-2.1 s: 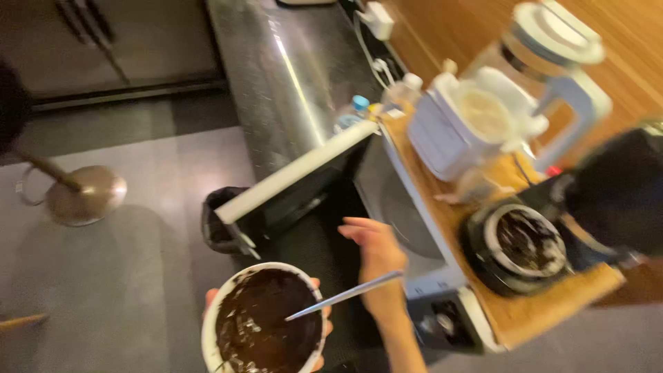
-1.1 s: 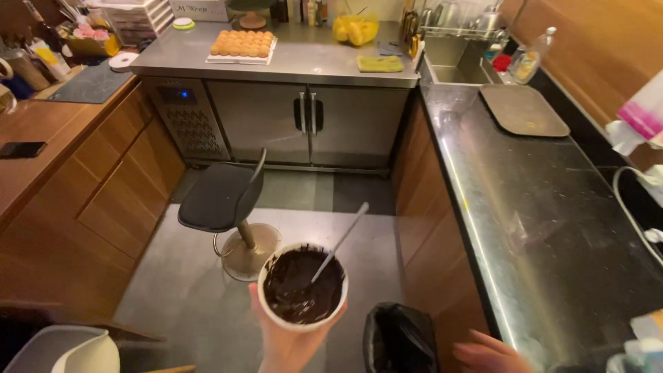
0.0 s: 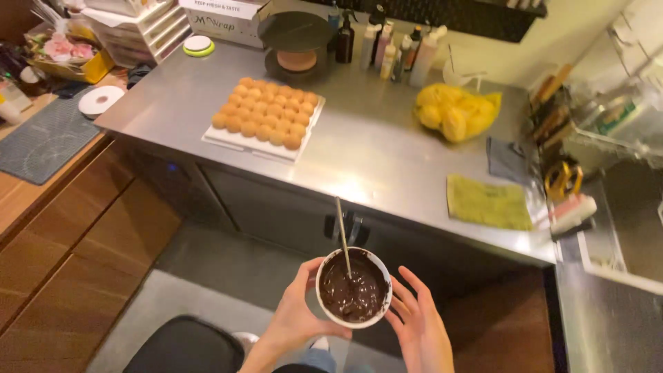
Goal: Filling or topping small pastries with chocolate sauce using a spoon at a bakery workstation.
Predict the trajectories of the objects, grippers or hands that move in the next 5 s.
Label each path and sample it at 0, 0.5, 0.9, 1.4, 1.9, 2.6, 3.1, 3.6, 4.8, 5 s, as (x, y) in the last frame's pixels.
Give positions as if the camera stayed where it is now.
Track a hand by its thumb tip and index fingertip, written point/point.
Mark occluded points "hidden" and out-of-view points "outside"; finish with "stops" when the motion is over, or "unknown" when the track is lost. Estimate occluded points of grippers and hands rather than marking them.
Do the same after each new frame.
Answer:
white cup of chocolate sauce: (354, 287) (341, 155) (340, 133) (326, 107) stops
long metal spoon: (344, 239) (335, 135) (343, 115) (345, 116) (332, 114) (326, 106) (325, 106) (363, 161) (234, 72) (233, 71)
round golden pastry: (247, 83) (247, 83) (247, 83) (247, 83) (247, 83) (247, 83) (247, 83) (243, 91) (206, 74) (207, 76)
left hand: (347, 335)/(331, 261) (342, 171)/(331, 147) (331, 150)/(331, 123) (284, 140)/(284, 144) (237, 105)/(238, 107) (232, 151)/(234, 163) (237, 91)/(237, 83) (245, 99)/(244, 90) (207, 72)/(207, 78) (209, 74)/(209, 79)
right hand: (424, 291)/(400, 270) (368, 147)/(364, 148) (358, 127)/(360, 130) (348, 105)/(349, 109) (335, 116)/(334, 116) (324, 110)/(324, 108) (330, 106)/(327, 110) (366, 174)/(365, 169) (235, 71)/(234, 75) (232, 71)/(231, 75)

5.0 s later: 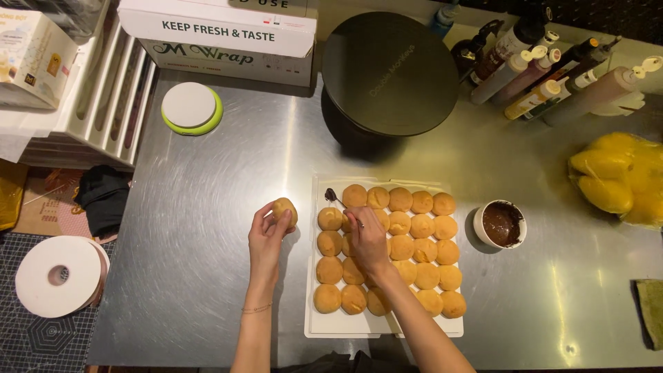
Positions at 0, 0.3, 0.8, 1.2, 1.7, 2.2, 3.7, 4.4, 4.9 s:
long metal spoon: (345, 206) (346, 206) (369, 200) (367, 194) (501, 221) (507, 241) (367, 211) (371, 205) (398, 205)
round golden pastry: (284, 212) (289, 212) (289, 209) (313, 187) (331, 196) hidden (339, 198) stops
round golden pastry: (354, 196) (354, 196) (354, 196) (354, 196) (354, 196) (348, 196) (292, 190) (295, 192) (340, 183)
left hand: (289, 212)/(276, 203) (296, 214)/(281, 202) (298, 209)/(281, 197) (327, 194)/(304, 176) (341, 206)/(328, 184) (358, 204)/(346, 183) (285, 187)/(291, 182) (293, 189)/(291, 181) (352, 199)/(336, 167)
right hand: (349, 212)/(343, 214) (348, 213)/(344, 212) (406, 203)/(386, 203) (403, 208)/(391, 205) (524, 244)/(515, 242) (517, 252)/(507, 247) (368, 224)/(366, 221) (383, 215)/(376, 215) (432, 217)/(418, 217)

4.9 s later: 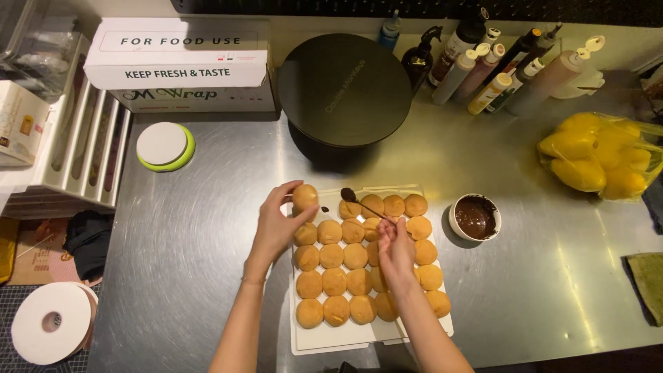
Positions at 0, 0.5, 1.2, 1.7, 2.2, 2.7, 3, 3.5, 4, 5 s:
long metal spoon: (371, 210) (427, 222) (472, 231) (497, 242) (463, 225) (355, 217) (356, 216) (381, 216) (407, 218) (487, 234)
round golden pastry: (305, 197) (324, 204) hidden hidden (329, 206) stops
round golden pastry: (349, 208) (349, 208) (346, 207) (351, 191) (301, 196) (283, 201) (283, 205) (287, 199) (349, 201) hidden
left hand: (319, 211)/(301, 182) (327, 216)/(325, 194) (349, 216)/(341, 197) (353, 196)/(338, 180) (286, 187)/(298, 186) (280, 198)/(280, 192) (281, 201)/(280, 194) (294, 199)/(283, 187) (352, 215)/(349, 190) (367, 216)/(360, 194)
right hand: (404, 219)/(391, 220) (468, 238)/(448, 234) (473, 241)/(467, 237) (528, 265)/(512, 256) (501, 238)/(479, 233) (357, 232)/(355, 230) (361, 229)/(358, 227) (411, 219)/(395, 222) (441, 230)/(424, 229) (496, 248)/(484, 244)

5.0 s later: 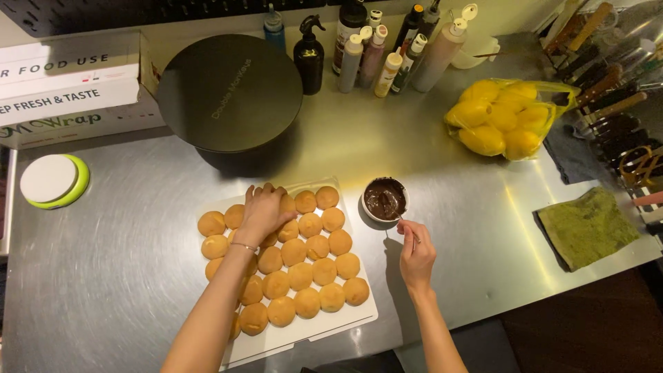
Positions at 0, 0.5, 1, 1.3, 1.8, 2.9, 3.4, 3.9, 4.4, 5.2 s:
long metal spoon: (398, 214) (411, 213) (298, 210) (289, 210) (304, 202) (410, 208) (396, 211) (407, 213) (322, 199) (319, 201)
round golden pastry: (285, 205) (280, 188) (232, 186) (219, 186) (220, 185) (284, 202) stops
round golden pastry: (306, 201) (306, 201) (306, 201) (306, 201) (306, 201) (306, 201) (305, 199) (301, 188) (253, 167) (255, 173)
left hand: (293, 216)/(283, 195) (289, 194)/(273, 176) (215, 182)/(235, 180) (209, 185)/(222, 183) (222, 184)/(223, 178) (290, 200)/(289, 191) (310, 207)/(307, 190) (312, 200)/(301, 176) (234, 162)/(255, 162) (247, 169)/(254, 163)
right hand: (408, 227)/(397, 224) (430, 233)/(423, 228) (311, 219)/(305, 220) (295, 224)/(291, 221) (320, 206)/(312, 208) (443, 215)/(424, 212) (408, 222)/(398, 220) (425, 233)/(420, 227) (331, 211)/(325, 209) (326, 208)/(321, 209)

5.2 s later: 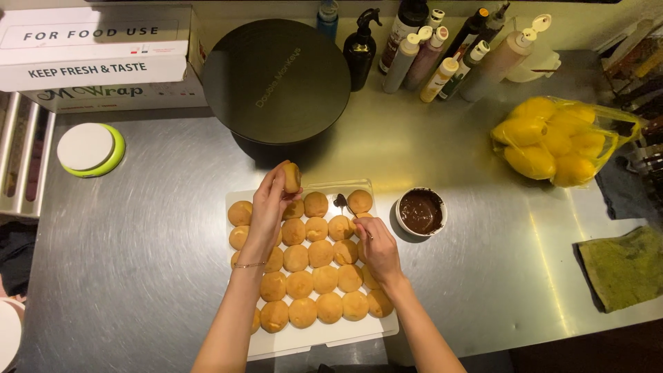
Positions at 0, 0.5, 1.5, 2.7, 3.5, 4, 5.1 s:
long metal spoon: (352, 213) (372, 212) (425, 233) (369, 211) (391, 209) (431, 219) (433, 232)
round golden pastry: (290, 177) (299, 185) hidden (334, 203) stops
round golden pastry: (359, 201) (359, 201) (360, 202) (312, 175) (340, 178) (360, 198) (355, 202)
left hand: (281, 171)/(287, 164) (313, 193)/(297, 171) (366, 212)/(352, 191) (310, 170)/(304, 164) (350, 180)/(332, 166) (365, 208)/(360, 186) (244, 245)/(213, 230)
right hand: (359, 223)/(353, 222) (409, 222)/(393, 220) (433, 247)/(425, 242) (375, 226)/(369, 221) (409, 220)/(397, 218) (466, 239)/(449, 233) (453, 246)/(439, 242)

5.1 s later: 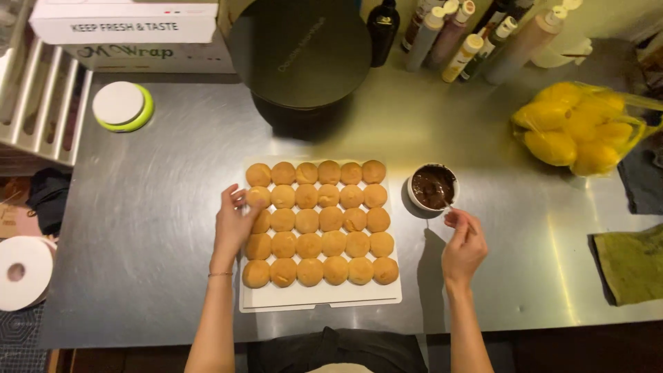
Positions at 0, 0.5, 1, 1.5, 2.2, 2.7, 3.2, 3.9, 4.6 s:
long metal spoon: (446, 202) (454, 191) (309, 185) (260, 210) (265, 201) (306, 190) (432, 206) (462, 212) (407, 189)
round golden pastry: (258, 197) (256, 197) (209, 194) (193, 204) (208, 200) (241, 192) (253, 197) stops
round golden pastry: (259, 221) (259, 221) (259, 221) (259, 221) (259, 221) (259, 221) (259, 221) (253, 219) (226, 204)
left hand: (265, 201)/(237, 186) (271, 207)/(252, 184) (218, 195)/(207, 191) (180, 206)/(194, 199) (208, 200)/(207, 195) (257, 198)/(232, 187) (252, 199)/(243, 192) (265, 230)/(246, 206) (225, 209)/(216, 197)
right hand: (465, 216)/(452, 212) (477, 216)/(469, 211) (346, 183)/(327, 186) (270, 223)/(263, 218) (281, 209)/(272, 209) (347, 194)/(332, 195) (460, 218)/(443, 212) (489, 228)/(473, 218) (444, 203)/(427, 199)

